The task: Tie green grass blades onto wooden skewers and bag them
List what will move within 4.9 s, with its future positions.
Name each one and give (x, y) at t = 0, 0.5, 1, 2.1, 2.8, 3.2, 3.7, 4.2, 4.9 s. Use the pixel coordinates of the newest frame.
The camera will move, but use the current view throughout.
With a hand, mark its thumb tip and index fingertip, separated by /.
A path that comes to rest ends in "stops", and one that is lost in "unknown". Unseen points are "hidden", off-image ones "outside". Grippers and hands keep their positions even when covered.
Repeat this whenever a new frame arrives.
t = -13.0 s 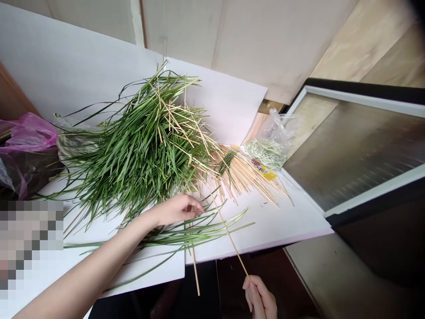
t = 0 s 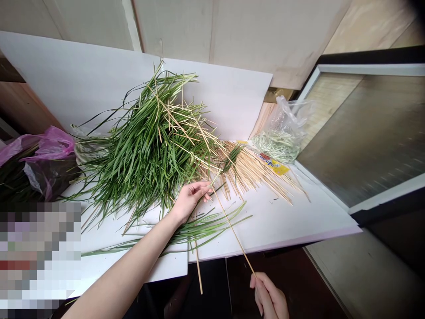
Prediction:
left hand: (212, 187)/(213, 186) (213, 189)/(213, 186) (213, 188)/(213, 186) (213, 190)/(213, 188) (219, 198)/(218, 199) (223, 217)/(225, 217) (211, 206)/(212, 204) (208, 200)/(208, 198) (212, 189)/(208, 185)
right hand: (258, 277)/(250, 292) (259, 277)/(250, 291) (259, 278)/(251, 292) (259, 277)/(250, 292) (258, 278)/(250, 292) (259, 278)/(251, 291) (261, 278)/(257, 297) stops

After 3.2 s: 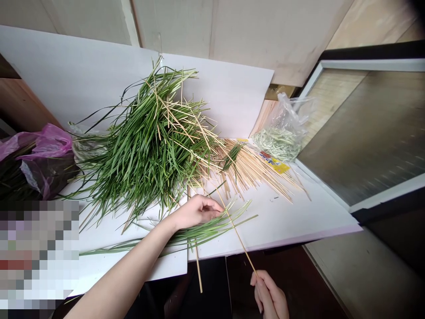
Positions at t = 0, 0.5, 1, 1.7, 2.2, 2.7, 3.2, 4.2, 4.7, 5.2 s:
left hand: (222, 215)/(225, 215) (211, 205)/(212, 202) (207, 198)/(208, 196) (212, 188)/(207, 183) (212, 188)/(208, 187) (212, 187)/(210, 185) (211, 187)/(215, 181) (213, 187)/(212, 186) (212, 187)/(213, 183) (213, 187)/(214, 183)

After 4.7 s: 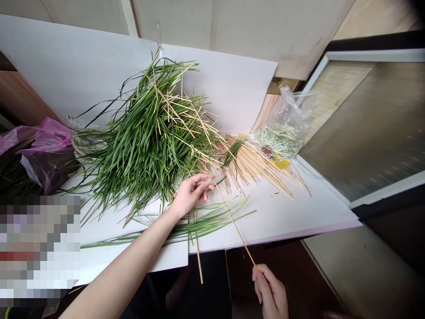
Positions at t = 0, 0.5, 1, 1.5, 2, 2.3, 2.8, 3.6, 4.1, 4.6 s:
wooden skewer: (234, 222) (234, 223) (235, 223) (235, 223) (234, 222) (234, 222) (234, 223) (232, 225) (233, 225) (243, 224)
small bunch of long grass blades: (193, 225) (193, 225) (193, 225) (193, 226) (193, 225) (193, 225) (193, 226) (191, 227) (191, 225) (179, 217)
left hand: (213, 182)/(214, 178) (213, 182)/(215, 178) (213, 182)/(215, 178) (214, 182)/(215, 179) (214, 182)/(212, 183) (213, 184)/(213, 184) (214, 180)/(212, 184) (215, 184)/(211, 189) (223, 202)/(220, 205) (127, 113)/(142, 112)
right hand: (259, 269)/(254, 285) (259, 269)/(254, 285) (259, 270)/(255, 285) (259, 270)/(254, 285) (258, 269)/(254, 285) (259, 269)/(254, 285) (258, 270)/(255, 286) (256, 271)/(252, 289) (256, 269)/(251, 284) (265, 267)/(255, 273)

